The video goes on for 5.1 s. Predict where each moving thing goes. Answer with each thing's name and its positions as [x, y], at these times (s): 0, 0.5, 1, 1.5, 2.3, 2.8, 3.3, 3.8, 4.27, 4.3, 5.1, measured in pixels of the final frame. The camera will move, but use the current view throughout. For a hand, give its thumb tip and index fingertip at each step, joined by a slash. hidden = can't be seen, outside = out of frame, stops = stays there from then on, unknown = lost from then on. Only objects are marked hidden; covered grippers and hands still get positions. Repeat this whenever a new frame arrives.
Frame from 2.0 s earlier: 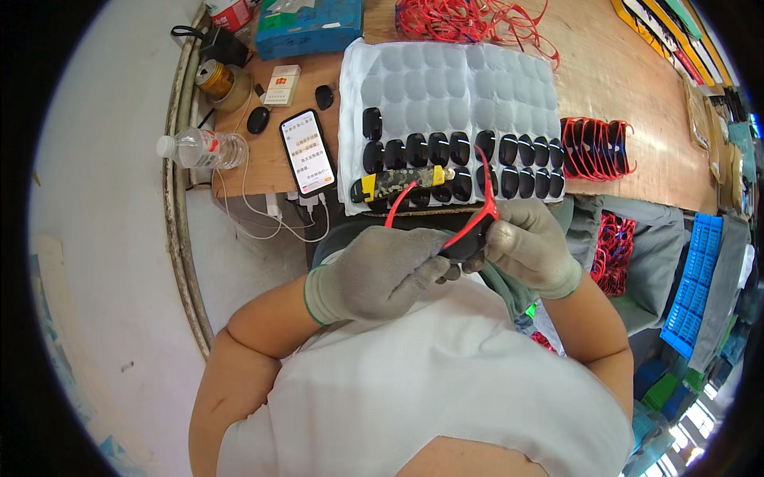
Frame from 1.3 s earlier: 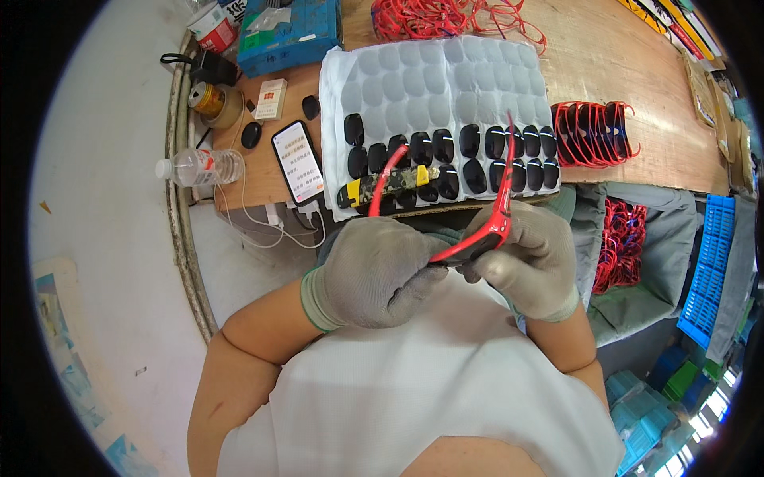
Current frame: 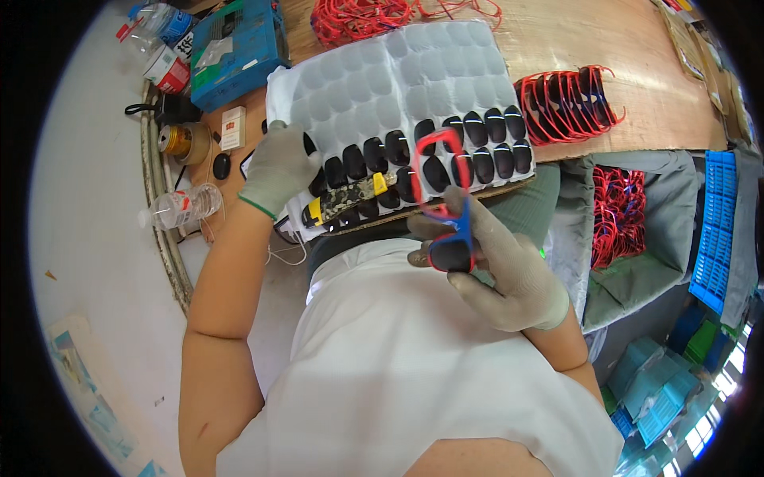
red and blue sunglasses frame: [457, 215] [450, 208] [432, 225] [433, 224] [432, 220] [378, 242] [622, 79] [589, 92] [599, 96] stops
red and blue sunglasses frame: hidden hidden hidden hidden hidden hidden hidden [310, 43] [301, 74] [317, 105] [401, 222]
dark sunglass lens: hidden [417, 222] [403, 239] [410, 237] [401, 219] [371, 250] hidden hidden hidden hidden hidden
dark sunglass lens: [514, 122] [514, 122] [514, 122] [514, 122] [514, 122] [514, 122] [514, 122] [514, 122] [516, 124] [515, 125] [422, 228]
left hand: [313, 152]/[298, 135] [409, 198]/[406, 186] [396, 207]/[409, 210] [404, 215]/[410, 227] [404, 229]/[407, 225] [368, 272]/[374, 224] [369, 101]/[366, 93] [308, 23]/[308, 29] [318, 97]/[317, 100] [323, 125]/[323, 123] [401, 247]/[402, 226]
right hand: [460, 273]/[448, 202] [432, 245]/[428, 206] [437, 256]/[417, 244] [443, 247]/[431, 248] [417, 245]/[419, 241] [385, 281]/[396, 269] [610, 94]/[610, 89] [605, 91]/[600, 92] [515, 131]/[527, 127] [515, 131]/[527, 127] [428, 242]/[427, 203]

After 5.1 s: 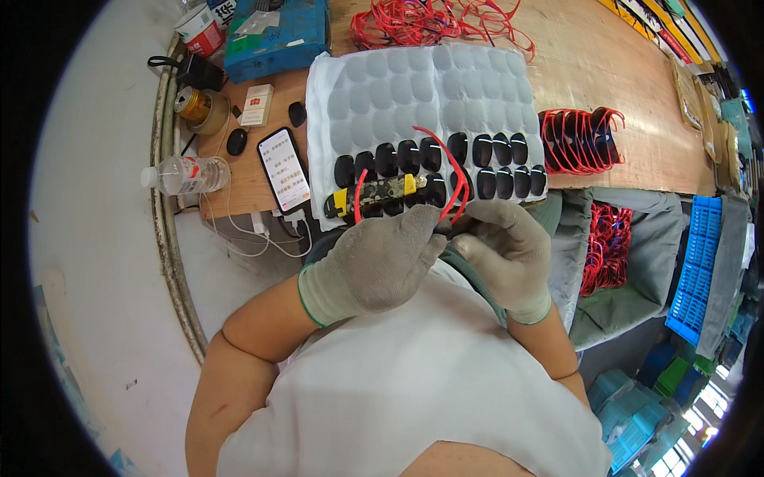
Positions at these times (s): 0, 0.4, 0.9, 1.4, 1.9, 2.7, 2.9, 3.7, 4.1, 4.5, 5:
red and blue sunglasses frame: [439, 219] [430, 238] [445, 251] [438, 246] [417, 245] [483, 289] [530, 217] [481, 226] [461, 238] [458, 237] [483, 240]
dark sunglass lens: [460, 227] [447, 237] [460, 252] [456, 246] [428, 247] [511, 249] [530, 250] hidden hidden hidden hidden
dark sunglass lens: [430, 154] [430, 154] [430, 154] [430, 154] [430, 154] [430, 154] [428, 151] [454, 233] [450, 238] [451, 243] [471, 239]
left hand: [437, 243]/[438, 223] [425, 266]/[432, 254] [431, 281]/[442, 270] [414, 275]/[430, 254] [396, 279]/[411, 243] [460, 280]/[471, 255] [432, 160]/[418, 133] [447, 220]/[444, 208] [439, 222]/[439, 230] [441, 224]/[440, 232] [454, 236]/[457, 240]
right hand: [462, 242]/[466, 205] [465, 236]/[452, 218] [487, 244]/[458, 253] [460, 266]/[444, 258] [426, 271]/[416, 264] [492, 299]/[494, 282] [530, 284]/[529, 256] [467, 257]/[462, 235] [462, 270]/[449, 263] [459, 266]/[453, 253] [476, 268]/[474, 258]

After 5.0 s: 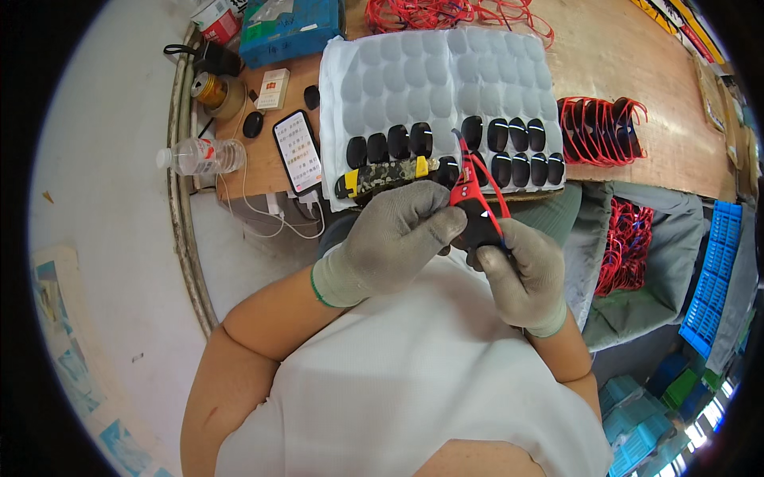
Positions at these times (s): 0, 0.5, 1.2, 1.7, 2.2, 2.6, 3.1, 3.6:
red and blue sunglasses frame: [489, 227] [496, 232] [639, 122] [625, 133] [641, 150] [637, 139] stops
red and blue sunglasses frame: hidden hidden hidden [363, 27] outside [402, 113] [436, 198] [432, 217]
dark sunglass lens: [536, 135] [536, 135] [536, 135] [536, 135] [536, 135] [536, 135] [545, 150] [451, 217]
left hand: [459, 221]/[463, 226] [469, 249]/[470, 237] [375, 5]/[364, 2] [367, 12]/[363, 19] outside [413, 148]/[423, 127] [419, 217]/[432, 217] [423, 246]/[444, 217]
right hand: [482, 255]/[481, 246] [483, 258]/[483, 248] [624, 148]/[631, 138] [631, 136]/[625, 137] [661, 155]/[661, 155] [558, 146]/[567, 134] [543, 153]/[549, 149] [458, 233]/[471, 199]

